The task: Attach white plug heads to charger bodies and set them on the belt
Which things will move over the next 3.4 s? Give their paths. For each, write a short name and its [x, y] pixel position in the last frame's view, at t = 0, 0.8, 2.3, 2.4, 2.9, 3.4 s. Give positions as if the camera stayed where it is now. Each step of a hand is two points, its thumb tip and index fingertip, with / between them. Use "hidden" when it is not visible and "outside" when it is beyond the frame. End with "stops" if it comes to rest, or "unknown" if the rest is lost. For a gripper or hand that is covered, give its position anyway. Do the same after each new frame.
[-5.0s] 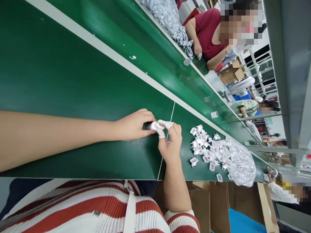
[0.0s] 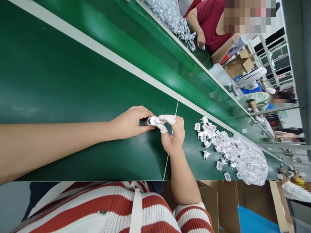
white charger body: [150, 121] [151, 121] [153, 121] [153, 122] [149, 125] [157, 126]
white plug head: [155, 120] [154, 121] [153, 110] [153, 120] [161, 130] [167, 121]
left hand: [155, 127]/[156, 122] [155, 126]/[155, 122] [155, 117]/[166, 119] [155, 124]/[165, 118] [157, 139]/[160, 114] [157, 138]/[158, 122]
right hand: [159, 122]/[157, 118] [158, 120]/[155, 117] [153, 129]/[165, 112] [156, 126]/[169, 109] [155, 127]/[157, 116] [159, 131]/[155, 122]

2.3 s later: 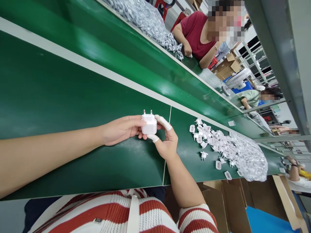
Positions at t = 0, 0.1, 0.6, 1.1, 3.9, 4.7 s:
white charger body: [149, 127] [150, 128] [146, 131] [154, 132] [93, 42] [93, 42]
white plug head: [148, 117] [150, 126] [158, 136] [163, 126] [89, 31] [89, 31]
left hand: [148, 123]/[160, 124] [149, 130]/[158, 123] [151, 143]/[153, 120] [151, 142]/[151, 128] [135, 91]/[137, 88] [147, 90]/[145, 88]
right hand: [148, 134]/[157, 118] [150, 132]/[161, 114] [149, 133]/[150, 122] [152, 136]/[149, 128] [160, 123]/[164, 116] [159, 124]/[161, 118]

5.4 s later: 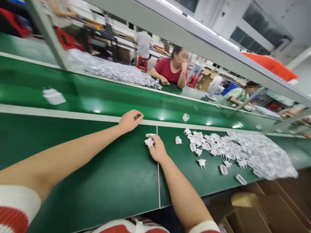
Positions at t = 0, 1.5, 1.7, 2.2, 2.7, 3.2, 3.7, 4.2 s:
white charger body: [186, 117] [112, 144] [115, 149] [117, 153] [108, 155] [109, 156] [113, 150] [109, 153]
white plug head: [150, 142] [147, 139] [144, 137] [129, 147] [117, 152] [118, 153] [120, 147] [116, 163]
left hand: [142, 117]/[142, 117] [121, 141]/[131, 140] [129, 155]/[133, 145] [131, 158]/[134, 151] [131, 156]/[132, 153] [131, 156]/[132, 153] [127, 151]/[131, 146] [123, 154]/[125, 143]
right hand: [147, 141]/[146, 136] [146, 138]/[149, 134] [146, 137]/[149, 132] [139, 147]/[139, 140] [131, 151]/[130, 147] [133, 151]/[132, 148] [128, 157]/[140, 131] [130, 159]/[135, 141]

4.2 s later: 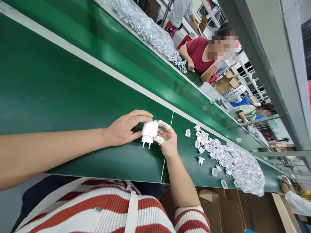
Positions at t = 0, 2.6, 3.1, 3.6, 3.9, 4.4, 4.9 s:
white charger body: [150, 129] [135, 74] [135, 74] [135, 74] [135, 74] hidden hidden
white plug head: [147, 139] [133, 67] [133, 67] [133, 67] hidden hidden hidden
left hand: [145, 130]/[153, 122] [152, 118]/[148, 101] [157, 132]/[155, 126] [156, 138]/[158, 134] [155, 138]/[156, 133] [155, 133]/[153, 127] [155, 136]/[155, 131]
right hand: [153, 138]/[158, 123] [158, 123]/[157, 125] [152, 128]/[148, 129] [154, 134]/[148, 138] [153, 134]/[148, 136] [157, 131]/[154, 133] [155, 130]/[149, 135]

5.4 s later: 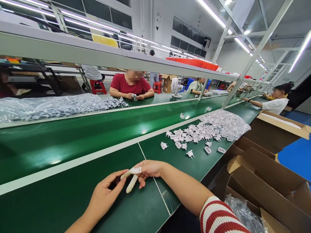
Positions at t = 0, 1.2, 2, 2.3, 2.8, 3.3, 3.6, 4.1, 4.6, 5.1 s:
white plug head: [164, 146] [164, 146] [164, 146] [164, 146] [164, 146] [164, 146] [164, 146] [164, 146] [164, 146] [152, 142]
left hand: [127, 177]/[128, 172] [132, 182]/[134, 176] [133, 185]/[134, 169] [132, 183]/[135, 175] [133, 185]/[132, 170] [130, 181]/[133, 176] [129, 180]/[130, 174] [129, 182]/[131, 174] [131, 181]/[124, 160] [136, 137]/[126, 130]
right hand: [128, 171]/[127, 181] [130, 188]/[125, 193] [132, 176]/[134, 186] [134, 162]/[131, 189] [136, 160]/[130, 187] [132, 164]/[127, 190] [132, 162]/[126, 190] [135, 162]/[126, 188] [134, 156]/[133, 156] [150, 143]/[149, 138]

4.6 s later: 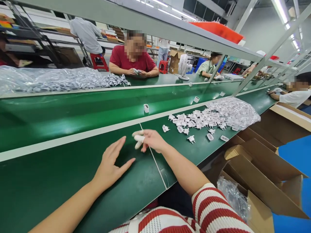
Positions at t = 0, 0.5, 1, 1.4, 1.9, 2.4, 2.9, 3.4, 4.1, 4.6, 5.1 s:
white charger body: [146, 109] [146, 109] [135, 109] [122, 150] [121, 158] [121, 156] [124, 157] [119, 160] [124, 158] hidden hidden
white plug head: [166, 128] [155, 124] [150, 123] [137, 137] [129, 145] [120, 142] [120, 149] [107, 161] [118, 156] hidden hidden
white plug head: [172, 117] [172, 117] [172, 117] [172, 117] [172, 117] [172, 117] [172, 117] [172, 117] [172, 117] [166, 125] [158, 120]
left hand: [132, 158]/[126, 139] [138, 118]/[129, 110] [134, 112]/[131, 106] [125, 156]/[122, 147] [127, 164]/[120, 146] [125, 160]/[123, 151] [125, 160]/[128, 154] [126, 159]/[127, 157] [128, 160]/[128, 153] unknown
right hand: [136, 136]/[135, 136] [153, 125]/[151, 120] [144, 127]/[147, 121] [133, 148]/[136, 135] [127, 161]/[130, 139] [126, 142]/[126, 141] [126, 148]/[130, 141] [121, 156]/[116, 154] [127, 152]/[127, 137] [166, 124]/[168, 116] [161, 125]/[157, 118]

